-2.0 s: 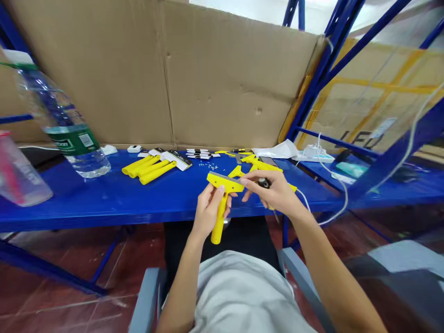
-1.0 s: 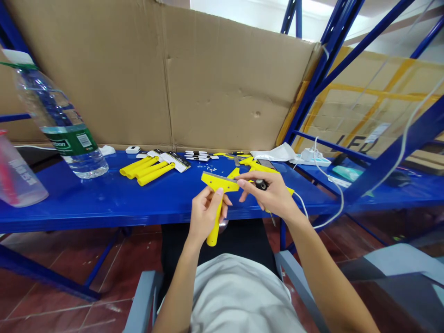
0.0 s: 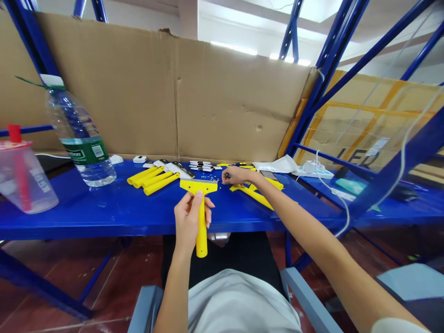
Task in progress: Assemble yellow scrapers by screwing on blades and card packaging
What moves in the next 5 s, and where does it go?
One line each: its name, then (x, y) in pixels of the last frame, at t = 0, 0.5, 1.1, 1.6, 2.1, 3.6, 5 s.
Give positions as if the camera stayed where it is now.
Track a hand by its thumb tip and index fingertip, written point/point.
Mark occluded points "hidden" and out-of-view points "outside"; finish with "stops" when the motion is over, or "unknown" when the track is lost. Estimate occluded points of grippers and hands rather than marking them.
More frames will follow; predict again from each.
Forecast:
yellow scraper: (201, 211) (201, 211) (201, 211) (200, 211) (190, 210) stops
black and yellow screwdriver: (228, 175) (233, 168) (226, 180) (227, 177) (222, 172) (217, 172) hidden
left hand: (203, 190)/(206, 200) (205, 191)/(206, 201) (205, 191)/(205, 200) (204, 190)/(205, 201) (191, 190)/(194, 199) (198, 188)/(200, 195) (196, 188)/(198, 200)
right hand: (226, 183)/(224, 184) (222, 167)/(222, 167) (225, 187)/(221, 188) (223, 187)/(220, 186) (222, 180)/(217, 180) (204, 178)/(206, 180) unknown

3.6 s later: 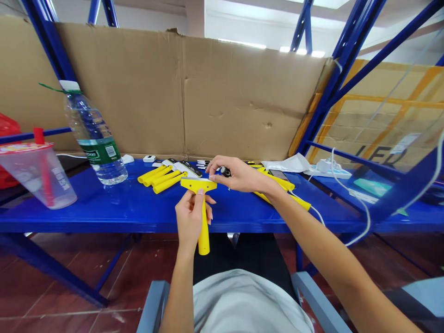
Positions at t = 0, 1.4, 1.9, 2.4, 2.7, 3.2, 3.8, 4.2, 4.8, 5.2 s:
black and yellow screwdriver: (225, 171) hidden hidden hidden (221, 166) (219, 169) (220, 167) (222, 166) (221, 168) (219, 154)

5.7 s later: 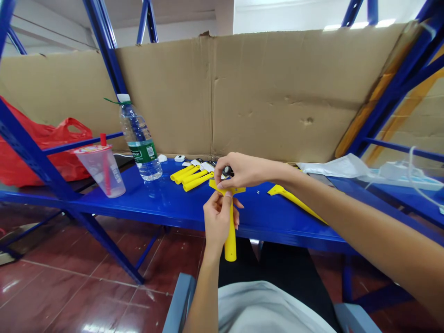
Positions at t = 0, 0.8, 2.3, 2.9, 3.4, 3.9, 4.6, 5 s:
yellow scraper: (229, 215) (231, 215) (241, 213) (240, 215) (238, 215) (222, 208) (225, 206) (237, 210)
black and yellow screwdriver: (228, 171) (248, 170) (294, 161) (294, 170) (291, 169) (273, 173) (266, 178) (310, 189)
left hand: (232, 189)/(235, 199) (239, 192)/(239, 205) (244, 203)/(236, 190) (238, 206)/(233, 192) (237, 207)/(232, 192) (218, 205)/(215, 193) (221, 199)/(217, 189) (234, 198)/(226, 187)
right hand: (221, 187)/(219, 186) (233, 190)/(235, 188) (264, 171)/(259, 171) (264, 181)/(261, 181) (262, 182)/(260, 183) (264, 182)/(260, 181) (262, 185)/(260, 187) (275, 181)/(270, 182)

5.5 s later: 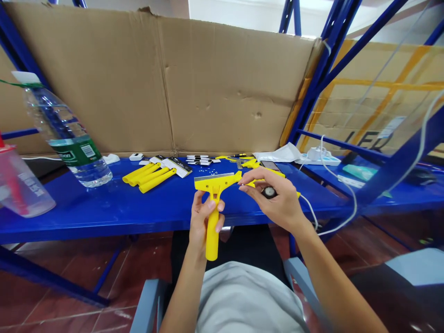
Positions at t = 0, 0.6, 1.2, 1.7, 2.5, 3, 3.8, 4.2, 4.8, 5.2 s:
yellow scraper: (214, 208) (220, 212) (225, 214) (225, 215) (215, 211) (210, 210) (187, 204) (181, 202) (185, 203) (187, 203)
black and yellow screwdriver: (268, 191) (263, 193) (270, 191) (274, 191) (252, 184) (244, 176) (222, 155) (223, 169) (226, 172) (228, 184)
left hand: (215, 201)/(206, 189) (222, 206)/(215, 195) (229, 207)/(221, 195) (231, 208)/(222, 196) (218, 205)/(209, 193) (211, 203)/(200, 192) (183, 198)/(171, 187) (176, 197)/(164, 187) (181, 197)/(169, 188) (183, 195)/(172, 186)
right hand: (242, 186)/(241, 186) (238, 190)/(236, 192) (239, 191)/(245, 194) (243, 191)/(249, 192) (230, 183)/(233, 186) (218, 182)/(226, 183) (200, 167)/(201, 165) (223, 183)/(220, 181) (211, 170)/(208, 172) (204, 180)/(197, 186)

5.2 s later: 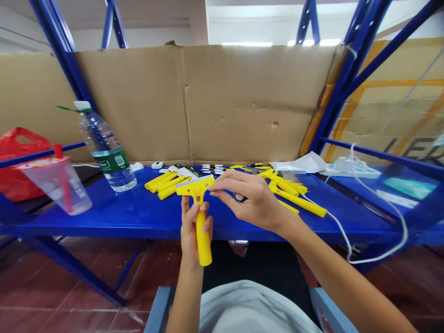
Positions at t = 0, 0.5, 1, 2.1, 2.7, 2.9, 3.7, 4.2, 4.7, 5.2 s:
yellow scraper: (200, 212) (202, 216) (205, 216) (209, 220) (196, 213) (197, 212) (220, 215) (220, 216) (219, 217) (204, 214)
black and yellow screwdriver: (239, 196) (213, 186) (215, 180) (214, 171) (269, 151) (315, 178) (303, 210) (288, 206) (283, 210) (257, 208)
left hand: (196, 204)/(186, 194) (200, 203)/(193, 193) (205, 205)/(196, 193) (210, 211)/(203, 202) (193, 206)/(184, 195) (193, 204)/(185, 195) (218, 206)/(209, 197) (220, 208)/(211, 198) (220, 210)/(211, 201) (204, 207)/(193, 199)
right hand: (216, 191)/(208, 196) (199, 187)/(194, 193) (200, 191)/(199, 192) (204, 200)/(206, 190) (248, 158)/(253, 147) (299, 183)/(327, 165) (292, 216)/(318, 214) (279, 215)/(298, 210) (274, 216)/(284, 212) (254, 217)/(257, 213)

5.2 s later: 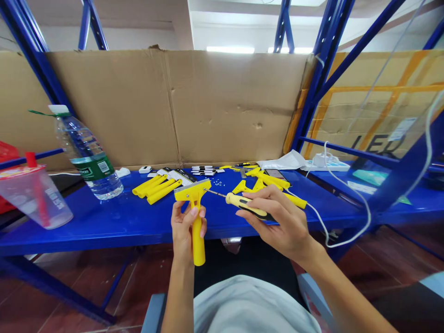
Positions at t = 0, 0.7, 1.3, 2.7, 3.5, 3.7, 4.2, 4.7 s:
yellow scraper: (196, 215) (207, 196) (210, 191) (217, 202) (223, 205) (226, 194) (229, 202) (228, 203)
black and yellow screwdriver: (244, 204) (228, 144) (247, 159) (266, 175) (281, 175) (277, 169) stops
left hand: (196, 208)/(185, 201) (207, 182)/(198, 179) (211, 186)/(201, 180) (221, 187)/(209, 185) (226, 191)/(212, 187) (231, 182)/(217, 178) (232, 188)/(219, 184) (232, 189)/(217, 184)
right hand: (243, 213)/(245, 208) (225, 150)/(219, 133) (243, 168)/(248, 151) (263, 183)/(268, 168) (273, 180)/(288, 168) (272, 177)/(282, 163) (270, 175)/(279, 161) (272, 173)/(280, 160)

